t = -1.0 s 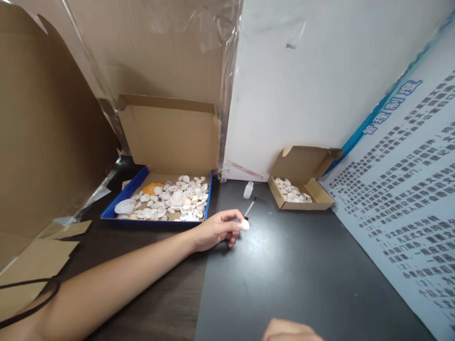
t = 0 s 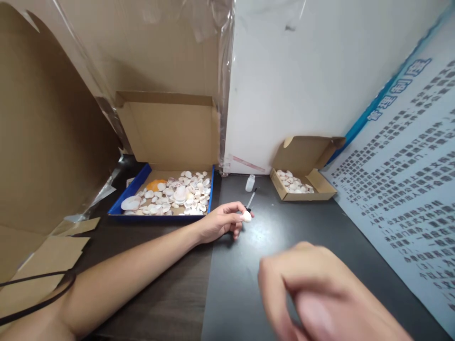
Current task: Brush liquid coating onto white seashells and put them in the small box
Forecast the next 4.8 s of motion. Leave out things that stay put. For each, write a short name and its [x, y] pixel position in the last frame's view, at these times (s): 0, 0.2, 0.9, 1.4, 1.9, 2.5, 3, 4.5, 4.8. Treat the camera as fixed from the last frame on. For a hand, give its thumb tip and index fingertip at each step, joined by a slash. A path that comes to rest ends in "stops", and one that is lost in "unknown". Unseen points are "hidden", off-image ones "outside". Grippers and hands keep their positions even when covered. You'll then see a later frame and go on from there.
small white seashell: [247, 216] [245, 212] [247, 215] [241, 207] stops
brush applicator with black cap: [250, 202] [250, 202] [256, 204] [258, 210] [263, 210] [261, 215] [262, 214] stops
left hand: [248, 218]/[244, 216] [245, 215]/[241, 213] [248, 214]/[245, 214] [242, 208]/[238, 208] [243, 210]/[240, 209] stops
right hand: [263, 254]/[288, 302] [260, 207]/[259, 210] [254, 211]/[253, 208] [264, 214]/[259, 209] [265, 216]/[259, 209] [262, 221]/[261, 216] [263, 221]/[261, 216] [262, 218]/[266, 213] [261, 219]/[267, 215]

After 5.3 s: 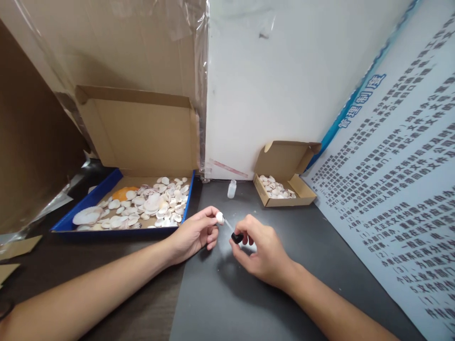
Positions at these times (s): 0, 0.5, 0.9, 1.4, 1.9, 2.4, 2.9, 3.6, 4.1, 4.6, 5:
brush applicator with black cap: [232, 231] [232, 236] [235, 233] [234, 235] [232, 237] [229, 241] [230, 238] [234, 237] [238, 232] stops
right hand: [238, 239]/[237, 238] [238, 247]/[235, 247] [237, 243]/[238, 243] [237, 244]/[235, 245] [236, 247]/[231, 249] [236, 250]/[232, 252] [236, 246]/[232, 248] [235, 245]/[237, 243] [238, 240]/[239, 238] stops

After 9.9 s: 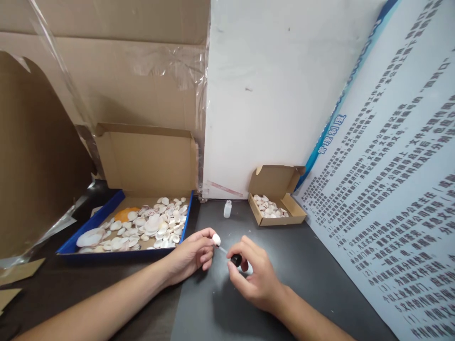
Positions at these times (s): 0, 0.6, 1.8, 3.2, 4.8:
left hand: [218, 240]/[215, 240] [219, 240]/[216, 241] [217, 242]/[214, 242] [162, 243]/[174, 236] [152, 237]/[149, 244]

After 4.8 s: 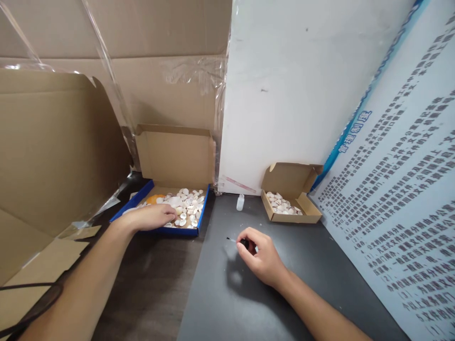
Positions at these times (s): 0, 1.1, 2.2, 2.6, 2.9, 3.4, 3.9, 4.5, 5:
brush applicator with black cap: [239, 242] [237, 242] [237, 241] [238, 239] [241, 234] [248, 219] [241, 225] stops
small white seashell: hidden hidden [184, 200] [182, 199] [185, 196] [225, 217] [229, 221] [228, 222] [226, 224]
left hand: [175, 218]/[173, 224] [171, 219]/[171, 222] [190, 208]/[191, 205] [189, 207]/[185, 205] [193, 201]/[187, 202] [232, 220]/[226, 220] [233, 222]/[229, 225] [230, 224]/[227, 225] [226, 225]/[224, 224]
right hand: [240, 246]/[239, 248] [239, 245]/[238, 249] [239, 245]/[238, 248] [240, 243]/[239, 241] [243, 240]/[241, 237] [253, 220]/[249, 219] [244, 225]/[243, 227] [240, 233]/[242, 229] [240, 232]/[241, 229]

